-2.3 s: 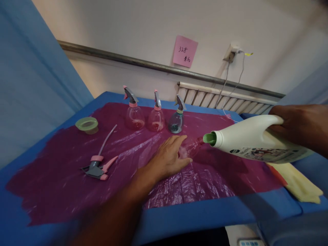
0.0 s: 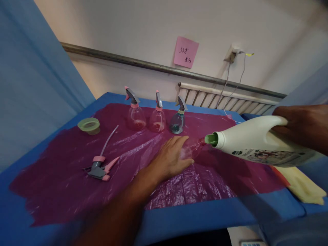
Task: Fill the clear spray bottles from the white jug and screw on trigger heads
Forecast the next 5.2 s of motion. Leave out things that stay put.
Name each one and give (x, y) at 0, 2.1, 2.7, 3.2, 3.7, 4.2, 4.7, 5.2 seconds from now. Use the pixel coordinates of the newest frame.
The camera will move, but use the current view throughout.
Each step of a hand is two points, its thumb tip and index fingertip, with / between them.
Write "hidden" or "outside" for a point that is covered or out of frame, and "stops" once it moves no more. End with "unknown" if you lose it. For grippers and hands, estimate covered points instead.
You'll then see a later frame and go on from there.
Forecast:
pink and grey trigger head: (98, 170) (98, 170) (96, 181) (227, 77) (217, 123) (198, 130) stops

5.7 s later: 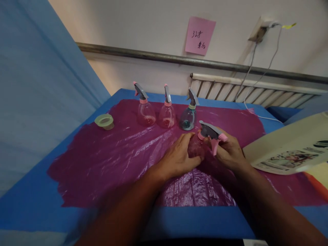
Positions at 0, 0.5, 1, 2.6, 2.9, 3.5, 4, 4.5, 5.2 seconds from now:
clear pink spray bottle: (197, 146) (197, 150) (198, 149) (199, 148) (199, 148) (199, 148) (198, 148) (199, 149) (214, 132)
pink and grey trigger head: (210, 133) (204, 131) (205, 130) (207, 125) (208, 125) (209, 125) (210, 125) (211, 127) (229, 107)
left hand: (203, 158)/(200, 136) (202, 157)/(203, 129) (201, 155)/(203, 130) (202, 157)/(201, 126) (202, 157)/(201, 125) (202, 157)/(201, 125) (200, 157)/(198, 125) (204, 161)/(197, 126) (193, 146)/(194, 130)
right hand: (204, 141)/(199, 135) (199, 140)/(203, 132) (205, 138)/(213, 122) (203, 141)/(214, 117) (200, 140)/(214, 118) (200, 140)/(214, 118) (203, 139)/(216, 119) (200, 144)/(210, 131) (218, 118)/(224, 113)

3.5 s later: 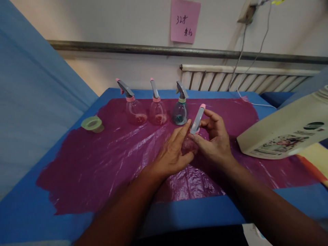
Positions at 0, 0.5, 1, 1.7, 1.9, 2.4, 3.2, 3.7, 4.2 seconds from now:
clear pink spray bottle: (190, 143) (190, 143) (191, 144) (207, 124) (208, 116) (208, 113) stops
pink and grey trigger head: (198, 120) (198, 119) (200, 121) (218, 98) (218, 91) (215, 91) stops
clear teal spray bottle: (180, 114) (180, 114) (180, 114) (180, 114) (180, 114) (180, 114) (183, 125) (188, 142) (189, 144)
green and grey trigger head: (182, 91) (182, 91) (182, 91) (182, 91) (182, 91) (182, 91) (188, 97) (196, 124) (193, 123)
left hand: (194, 152)/(191, 120) (193, 151)/(188, 119) (197, 156)/(187, 121) (185, 142)/(185, 125) (186, 143)/(188, 130) (186, 143)/(188, 132) (183, 136)/(176, 118) (195, 147)/(191, 133) (194, 149)/(191, 126)
right hand: (191, 135)/(203, 111) (193, 134)/(205, 112) (191, 139)/(200, 125) (208, 110)/(215, 105) (210, 102)/(214, 97) (217, 102)/(227, 90) (183, 109)/(188, 99) (190, 137)/(200, 118) (192, 137)/(201, 118)

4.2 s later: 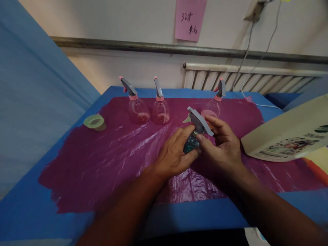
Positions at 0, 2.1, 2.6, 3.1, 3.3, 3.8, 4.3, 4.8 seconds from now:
clear teal spray bottle: (192, 143) (195, 148) (200, 147) (202, 148) (202, 147) (198, 147) (191, 146) (187, 144)
green and grey trigger head: (198, 122) (209, 127) (153, 162) (48, 229) (61, 207) (82, 189) (92, 180) (92, 180)
left hand: (198, 150)/(196, 126) (201, 156)/(198, 123) (208, 161)/(200, 133) (212, 165)/(205, 138) (212, 166)/(203, 136) (207, 163)/(199, 134) (194, 157)/(191, 129) (190, 151)/(189, 128)
right hand: (197, 137)/(206, 118) (203, 142)/(210, 121) unknown

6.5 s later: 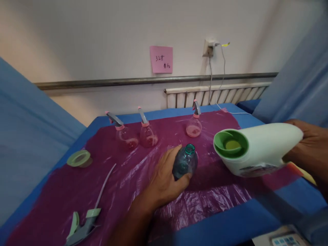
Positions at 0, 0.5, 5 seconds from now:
white jug with green spout: (259, 149) (251, 147) hidden
left hand: (186, 173)/(181, 147) (186, 176)/(183, 148) (191, 182)/(191, 153)
right hand: (281, 142)/(276, 137) (280, 137)/(270, 131) unknown

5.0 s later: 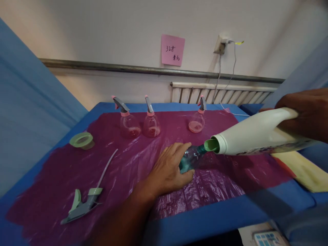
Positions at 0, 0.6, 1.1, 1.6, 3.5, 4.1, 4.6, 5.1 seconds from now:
white jug with green spout: hidden hidden hidden (257, 138) (264, 155) stops
clear teal spray bottle: (190, 158) (190, 158) (190, 158) (189, 158) (178, 153) (178, 153) (177, 151) (177, 150)
green and grey trigger head: (83, 206) (83, 206) (83, 206) (83, 206) (83, 206) (70, 185) (186, 90) (173, 125)
left hand: (190, 172)/(193, 145) (190, 172)/(193, 145) (190, 171)/(193, 145) (190, 170)/(191, 145) (87, 237)/(103, 230) (89, 237)/(104, 232) (180, 151)/(170, 131) (180, 146)/(176, 137)

